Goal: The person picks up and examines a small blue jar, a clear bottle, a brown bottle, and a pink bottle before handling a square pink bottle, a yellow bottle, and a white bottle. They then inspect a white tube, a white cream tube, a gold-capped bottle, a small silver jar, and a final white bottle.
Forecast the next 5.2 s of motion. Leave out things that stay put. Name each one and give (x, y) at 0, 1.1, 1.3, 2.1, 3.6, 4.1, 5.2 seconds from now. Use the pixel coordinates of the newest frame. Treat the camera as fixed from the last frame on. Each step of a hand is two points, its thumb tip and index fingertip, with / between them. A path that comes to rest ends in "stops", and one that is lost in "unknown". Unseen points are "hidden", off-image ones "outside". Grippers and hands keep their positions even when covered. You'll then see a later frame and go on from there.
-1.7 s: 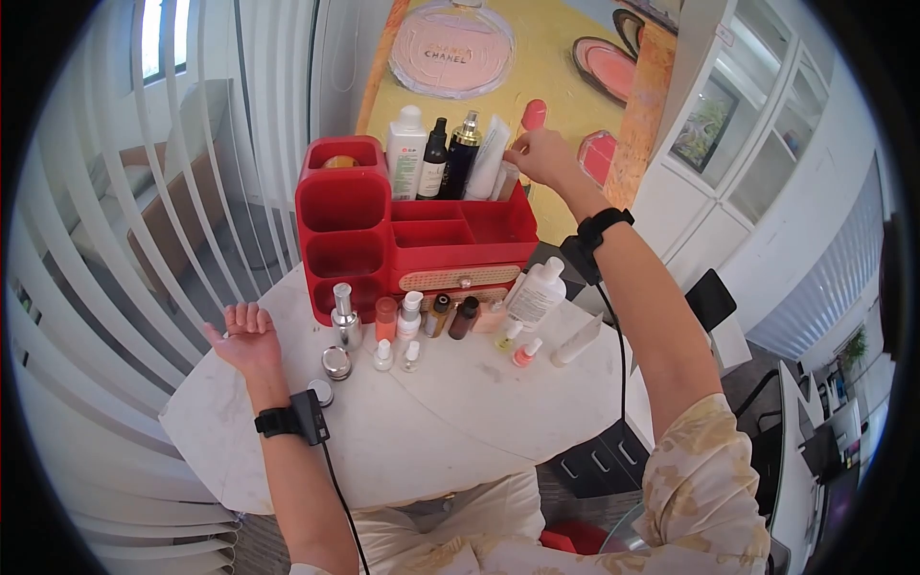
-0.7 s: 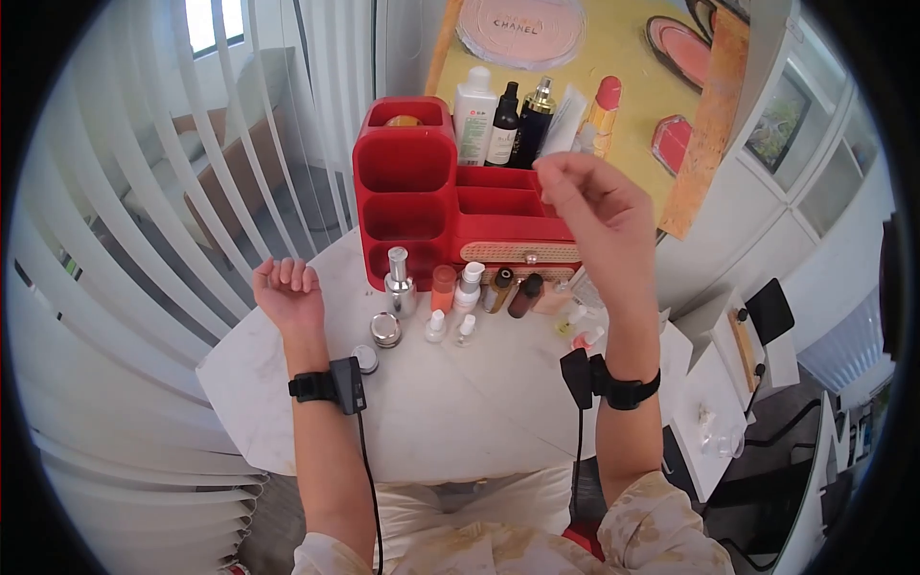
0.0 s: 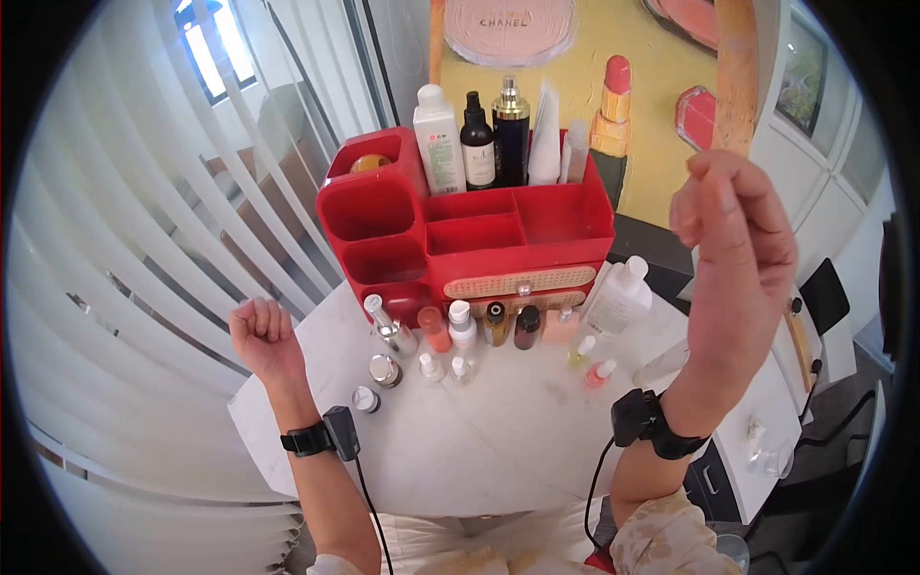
square pink perfume bottle: (562, 325) (562, 325) (562, 325) hidden (444, 178) stops
left hand: (245, 300)/(251, 330) (499, 342)/(474, 346) (552, 331)/(547, 319) (555, 317)/(563, 309) (438, 168)/(441, 161) (454, 159)/(458, 146) (429, 372)/(433, 357)
right hand: (721, 182)/(690, 158) (857, 266)/(843, 204) (865, 280)/(857, 214) (873, 284)/(868, 240) (872, 284)/(865, 233) (867, 283)/(862, 236) (876, 319)/(866, 307)

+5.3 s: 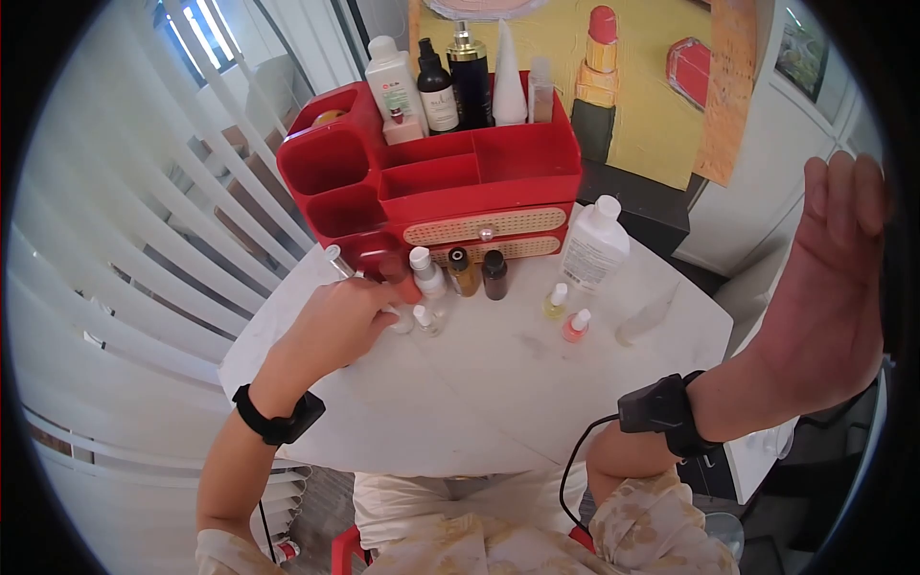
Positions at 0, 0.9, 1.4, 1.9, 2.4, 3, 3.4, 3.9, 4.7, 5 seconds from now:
small clear bottle with white cap: (398, 319) (438, 109) (437, 125) stops
clear nail polish bottle with white cap: (425, 319) (425, 319) (425, 319) (425, 319) (432, 320) (434, 330) (439, 317) (404, 226) (525, 94) (562, 87)
left hand: (387, 320)/(390, 308) (430, 92)/(435, 83) (429, 119)/(440, 110) (462, 257)/(456, 246) (426, 324)/(424, 311) (433, 335)/(431, 322) (442, 318)/(439, 303) (387, 154)/(405, 184) (479, 568)/(453, 511) outside/(500, 524)

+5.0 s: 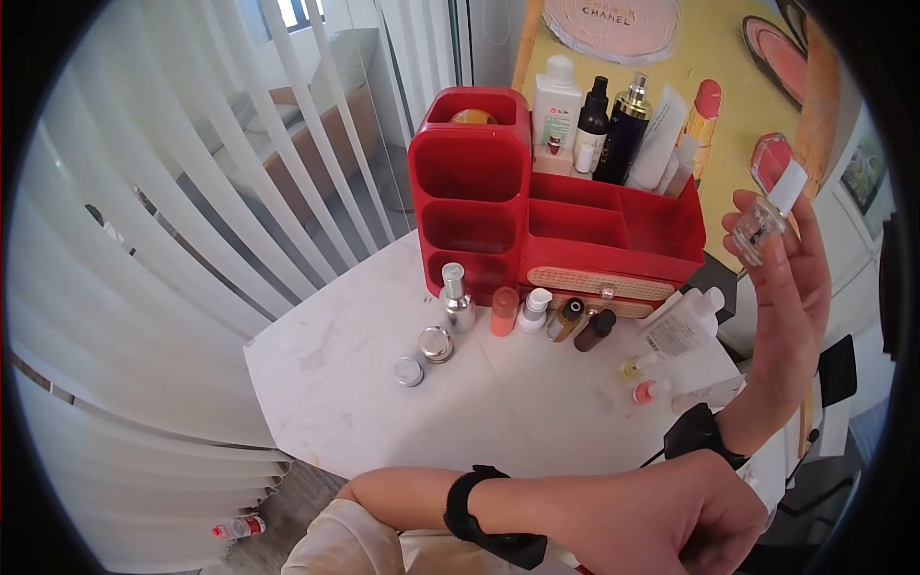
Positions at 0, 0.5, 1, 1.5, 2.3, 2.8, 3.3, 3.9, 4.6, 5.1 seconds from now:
clear nail polish bottle with white cap: (765, 218) (763, 206) (684, 159) (610, 160) (607, 167) stops
pink nail polish bottle with white cap: (648, 391) (648, 391) (648, 391) (648, 391) (648, 391) (644, 394) (640, 341) (621, 234) (701, 199) (646, 169)
left hand: outside/(685, 564) (702, 474)/(699, 468) (53, 317)/(108, 297) (47, 314)/(96, 330) (52, 327)/(55, 300) (76, 298)/(109, 339) (328, 211)/(393, 323) (613, 282)/(608, 175) (554, 198)/(541, 167) (400, 147)/(423, 150)
right hand: (771, 236)/(773, 179) (756, 230)/(761, 179) (669, 167)/(688, 146) (604, 154)/(626, 158) (647, 176)/(653, 175) (647, 400)/(654, 385) (672, 357)/(666, 323) (694, 254)/(694, 195) (746, 202)/(754, 179) (652, 162)/(655, 155)

